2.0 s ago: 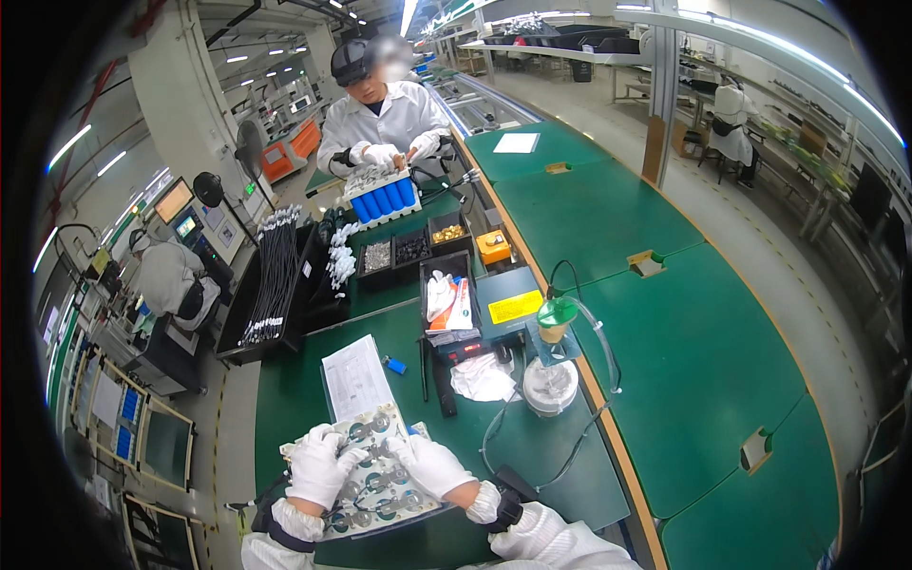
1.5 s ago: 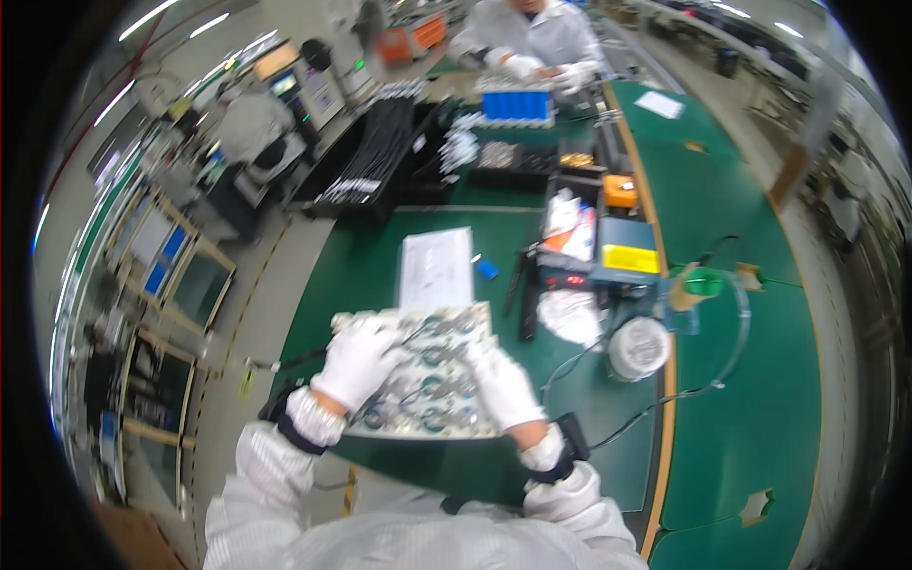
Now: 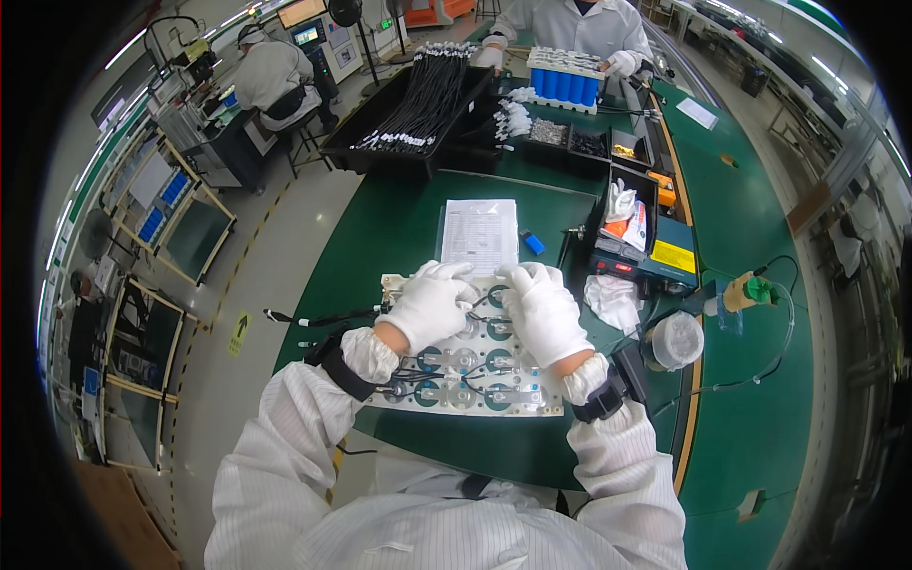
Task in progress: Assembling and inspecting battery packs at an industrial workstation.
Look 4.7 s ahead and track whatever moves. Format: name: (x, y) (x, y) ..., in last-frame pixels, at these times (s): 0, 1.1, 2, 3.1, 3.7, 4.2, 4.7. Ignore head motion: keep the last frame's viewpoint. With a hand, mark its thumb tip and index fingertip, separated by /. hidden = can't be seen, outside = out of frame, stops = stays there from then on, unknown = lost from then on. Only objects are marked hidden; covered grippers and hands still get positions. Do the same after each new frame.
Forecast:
left hand: (462, 306)/(465, 302) (484, 231)/(473, 212) (524, 363)/(487, 321) (472, 316)/(471, 305) (474, 314)/(472, 306) (475, 313)/(472, 310) (375, 323)/(357, 330)
right hand: (507, 298)/(507, 275) (438, 332)/(458, 332) (511, 380)/(529, 388) (487, 327)/(498, 321) (493, 319)/(501, 313) (495, 320)/(497, 295) (497, 321)/(496, 305)

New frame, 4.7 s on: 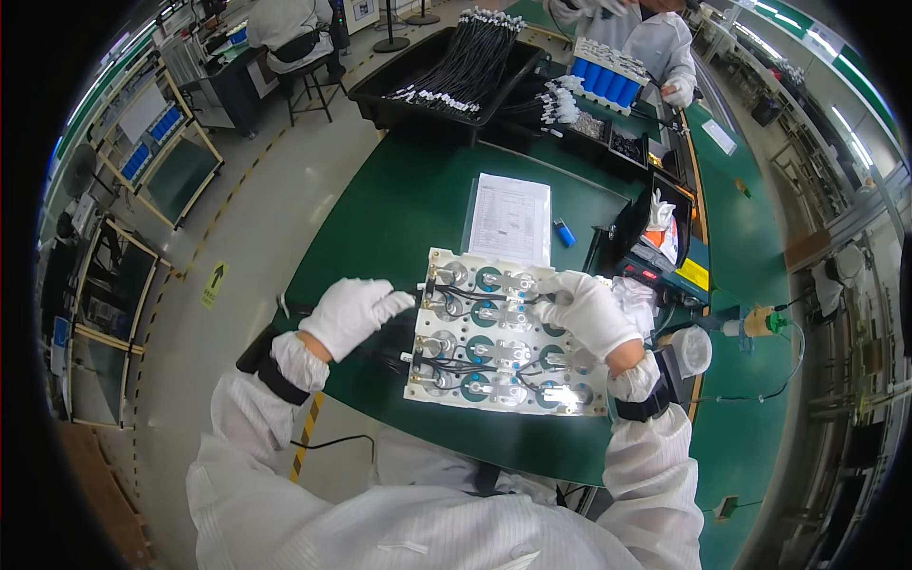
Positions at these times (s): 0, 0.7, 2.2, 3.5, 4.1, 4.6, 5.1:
left hand: (407, 298)/(380, 303) (470, 345)/(468, 284) (500, 376)/(512, 368) (391, 389)/(535, 387) (465, 482)/(544, 409) (519, 525)/(561, 424) (549, 475)/(560, 439)
right hand: (538, 309)/(537, 293) (605, 330)/(598, 320) (551, 356)/(565, 346) (658, 374)/(646, 371) (588, 425)/(583, 406) (574, 443)/(571, 420) (570, 457)/(582, 428)

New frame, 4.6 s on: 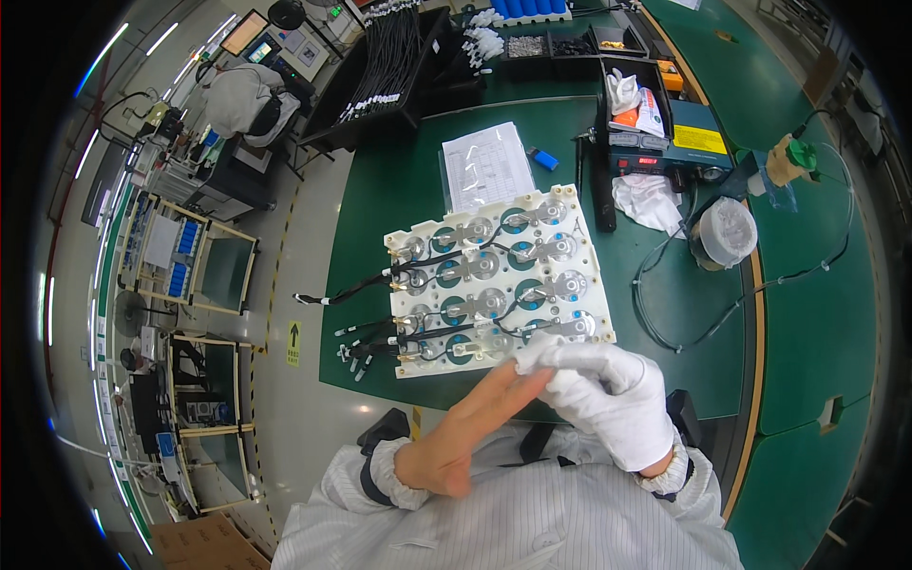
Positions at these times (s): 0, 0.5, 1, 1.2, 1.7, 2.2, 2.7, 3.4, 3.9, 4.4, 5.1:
left hand: (450, 494)/(539, 370) (534, 432)/(536, 388) (531, 417)/(533, 401) (532, 418)/(534, 405) (530, 420)/(536, 404) (532, 420)/(534, 397) (502, 386)/(510, 373) (498, 389)/(527, 362) (516, 407)/(547, 386) (530, 417)/(552, 398) (524, 413)/(560, 385)
right hand: (551, 390)/(541, 363) (553, 408)/(556, 370) (551, 413)/(551, 387) (554, 418)/(552, 395) (554, 414)/(556, 401) (583, 420)/(583, 399) (628, 420)/(590, 395) (560, 389)/(557, 367) (556, 400)/(557, 382) (559, 409)/(560, 391) (572, 408)/(580, 401)

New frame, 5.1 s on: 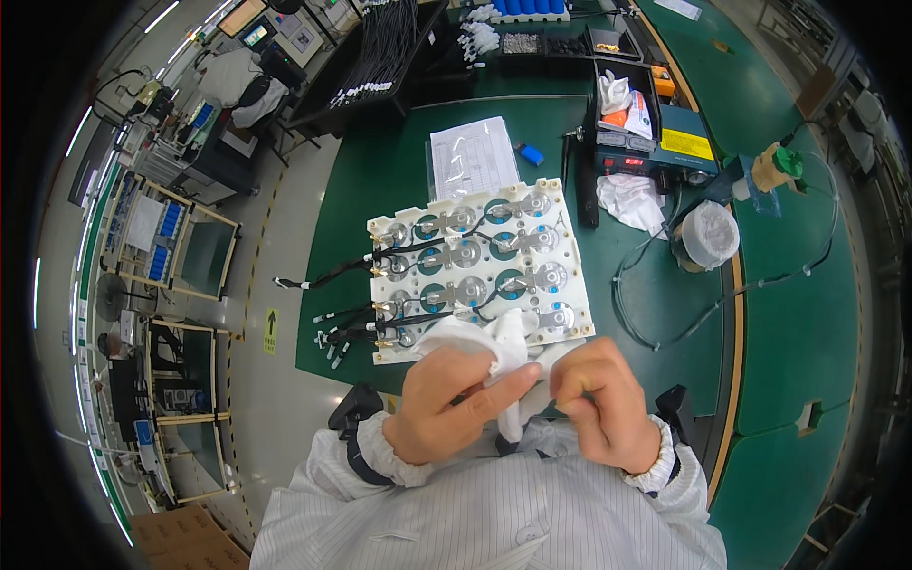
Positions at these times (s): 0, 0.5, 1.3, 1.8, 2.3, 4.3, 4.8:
left hand: (502, 402)/(539, 374) (506, 403)/(551, 386) (512, 414)/(549, 393) (511, 410)/(557, 393) (450, 326)/(462, 290) (730, 260)/(713, 264) (751, 308)/(737, 292)
right hand: (551, 398)/(559, 391) (550, 403)/(556, 389) (552, 405)/(555, 395) (564, 402)/(574, 394) (573, 376)/(593, 339) (552, 340)/(571, 318) (484, 411)/(498, 382)

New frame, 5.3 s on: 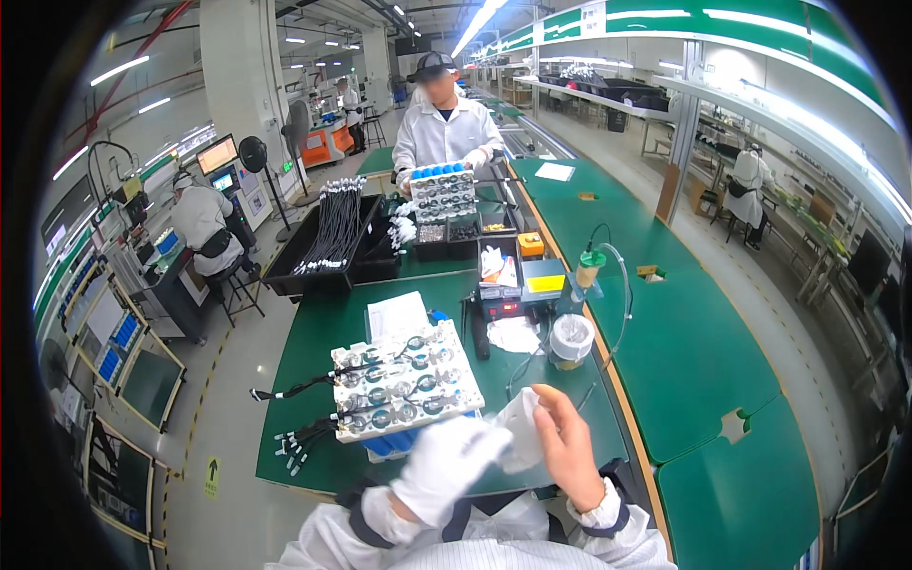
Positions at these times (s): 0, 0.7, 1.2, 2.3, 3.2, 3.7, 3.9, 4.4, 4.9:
left hand: (497, 443)/(497, 436) (541, 487)/(535, 478) (531, 467)/(523, 461) (431, 414)/(429, 406) (408, 414)/(406, 397) (411, 415)/(413, 397) (410, 414)/(411, 395) (422, 424)/(409, 393) (405, 432)/(379, 397)
right hand: (536, 413)/(535, 389) (537, 391)/(528, 373) (549, 354)/(524, 368) (451, 425)/(444, 397) (458, 429)/(468, 409) (433, 416)/(435, 402) (432, 412)/(427, 397) (465, 387)/(462, 384) (595, 270)/(605, 260)

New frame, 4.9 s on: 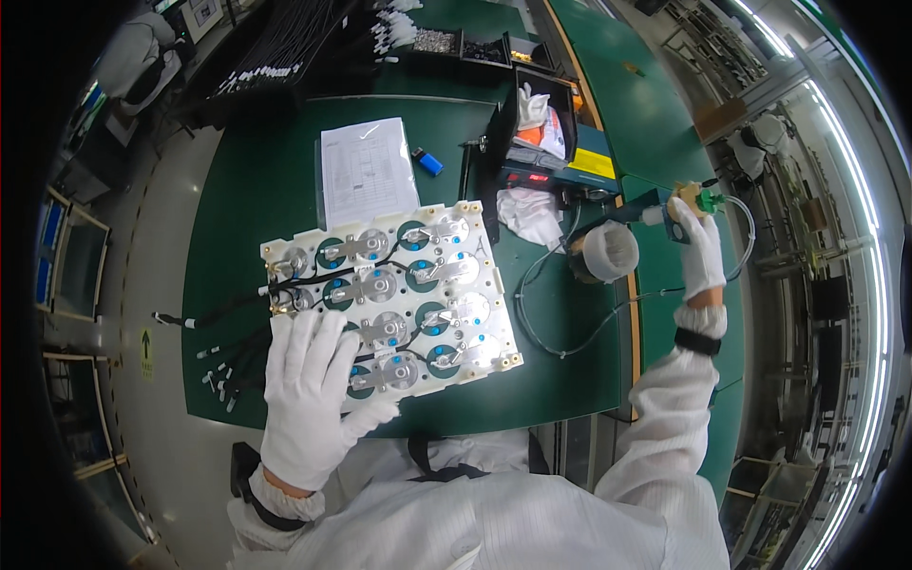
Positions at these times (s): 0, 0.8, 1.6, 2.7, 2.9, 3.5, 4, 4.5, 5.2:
glue dispenser syringe with green cap and hose: (688, 202) (478, 338) (456, 338) (552, 293) (551, 290) (554, 419) (563, 428) (492, 435) (479, 443)
left hand: (395, 409)/(344, 341) (367, 398)/(358, 348) (367, 398)/(361, 348) (369, 404)/(350, 347) (375, 402)/(351, 345) (353, 228)/(329, 208) (367, 224)/(339, 238) (375, 223)/(347, 236) (377, 218)/(352, 222)
right hand: (683, 202)/(684, 186) (452, 328)/(461, 316) (441, 322)/(435, 306) (501, 281)/(526, 260) (503, 276)/(524, 257) (481, 402)/(526, 380) (498, 401)/(541, 389) (452, 407)/(467, 413) (452, 402)/(458, 412)

